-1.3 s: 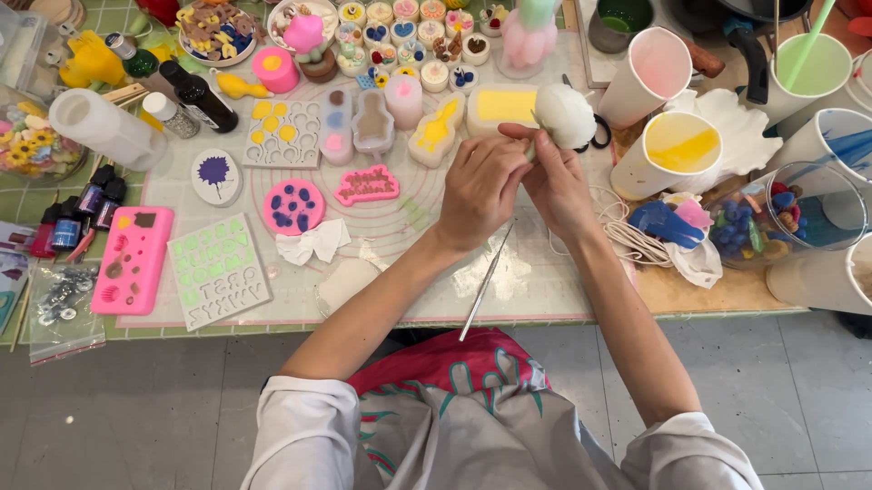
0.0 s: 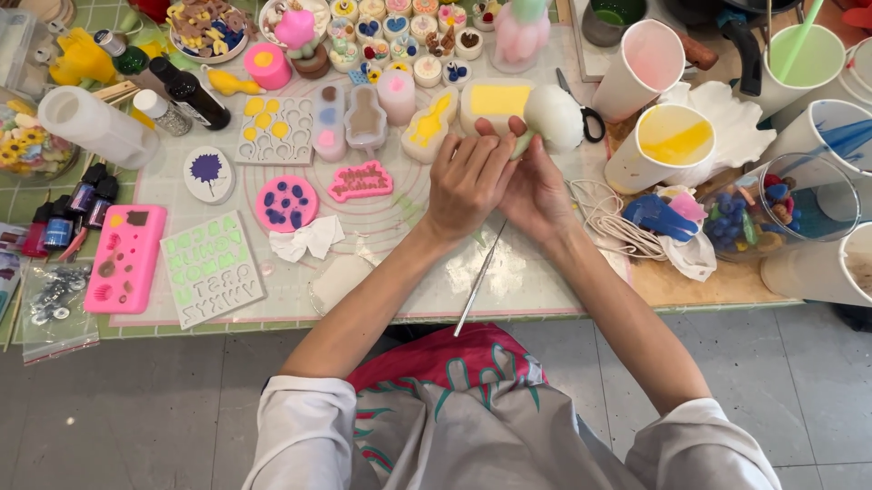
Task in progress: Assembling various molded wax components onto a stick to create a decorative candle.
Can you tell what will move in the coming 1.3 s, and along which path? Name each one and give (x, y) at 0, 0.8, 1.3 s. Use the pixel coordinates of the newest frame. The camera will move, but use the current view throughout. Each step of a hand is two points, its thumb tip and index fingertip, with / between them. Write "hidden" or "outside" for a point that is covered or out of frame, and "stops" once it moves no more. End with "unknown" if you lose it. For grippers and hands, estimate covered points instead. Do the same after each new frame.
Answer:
left hand: (512, 156)/(510, 134) (515, 153)/(523, 161) (519, 113)/(519, 105)
right hand: (539, 138)/(512, 120) (528, 139)/(498, 130) (551, 134)/(530, 137)

